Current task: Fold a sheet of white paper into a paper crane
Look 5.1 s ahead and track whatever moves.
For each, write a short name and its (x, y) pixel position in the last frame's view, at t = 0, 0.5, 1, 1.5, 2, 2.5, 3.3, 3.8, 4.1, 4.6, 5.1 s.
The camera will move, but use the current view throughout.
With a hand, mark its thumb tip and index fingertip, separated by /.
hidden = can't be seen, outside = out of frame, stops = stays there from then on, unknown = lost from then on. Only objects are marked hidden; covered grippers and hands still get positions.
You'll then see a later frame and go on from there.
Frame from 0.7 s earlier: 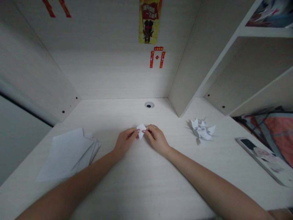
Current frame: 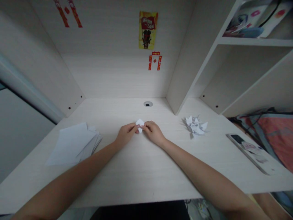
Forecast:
left hand: (139, 126)/(139, 133) (138, 125)/(138, 129) (137, 124)/(136, 122) (136, 124)/(135, 122) (136, 124)/(136, 123) (138, 126)/(139, 128) (138, 126)/(137, 123) (136, 123)/(137, 121) (138, 126)/(138, 120) (138, 126)/(136, 120) (140, 128)/(137, 122)
right hand: (141, 127)/(145, 132) (141, 129)/(144, 134) (140, 130)/(143, 135) (140, 129)/(141, 120) (139, 131)/(141, 126) (144, 125)/(143, 122) (147, 123)/(142, 122) (143, 129)/(138, 127) (143, 129)/(138, 129) (142, 127)/(140, 127) (144, 127)/(142, 122)

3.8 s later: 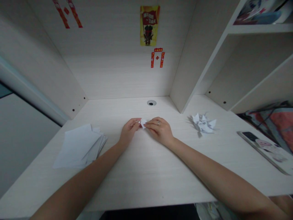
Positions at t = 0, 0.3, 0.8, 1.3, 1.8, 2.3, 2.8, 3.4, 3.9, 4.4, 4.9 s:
left hand: (140, 123)/(142, 120) (143, 125)/(142, 120) (143, 125)/(141, 119) (145, 127)/(142, 122) (146, 129)/(143, 118) (146, 131)/(144, 118) (144, 130)/(141, 117) (144, 129)/(142, 118) (143, 129)/(142, 118) stops
right hand: (148, 129)/(143, 127) (148, 129)/(144, 128) (147, 127)/(146, 126) (150, 127)/(147, 122) (149, 128)/(143, 121) (151, 127)/(144, 120) (150, 128)/(144, 119) (146, 128)/(143, 121) stops

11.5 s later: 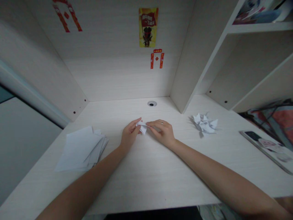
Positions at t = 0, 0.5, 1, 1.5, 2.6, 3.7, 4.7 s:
left hand: (142, 126)/(141, 119) (141, 126)/(142, 121) (143, 129)/(142, 119) (141, 132)/(143, 121) (145, 130)/(141, 118) stops

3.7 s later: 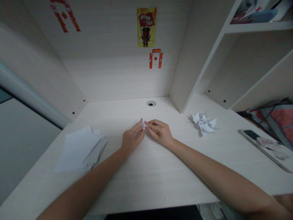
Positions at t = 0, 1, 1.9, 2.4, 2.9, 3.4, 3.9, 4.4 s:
left hand: (144, 131)/(142, 119) (144, 129)/(144, 120) (143, 129)/(143, 121) (145, 130)/(144, 120) (142, 128)/(144, 121) (142, 129)/(146, 124) (143, 129)/(146, 127) (143, 130)/(146, 127)

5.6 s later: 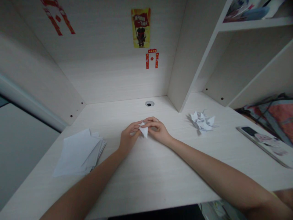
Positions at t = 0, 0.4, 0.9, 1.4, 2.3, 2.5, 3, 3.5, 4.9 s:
left hand: (142, 131)/(142, 123) (142, 129)/(142, 125) (141, 129)/(141, 128) (141, 128)/(141, 128) (144, 129)/(143, 130) (142, 128)/(143, 131) (141, 128)/(142, 132) (141, 127)/(140, 132) (146, 131)/(144, 134)
right hand: (146, 128)/(142, 127) (145, 129)/(143, 127) (145, 128)/(145, 127) (145, 127)/(145, 126) (144, 130)/(143, 124) (143, 131)/(143, 122) (142, 132)/(143, 133) (141, 132)/(142, 135) (146, 126)/(147, 132)

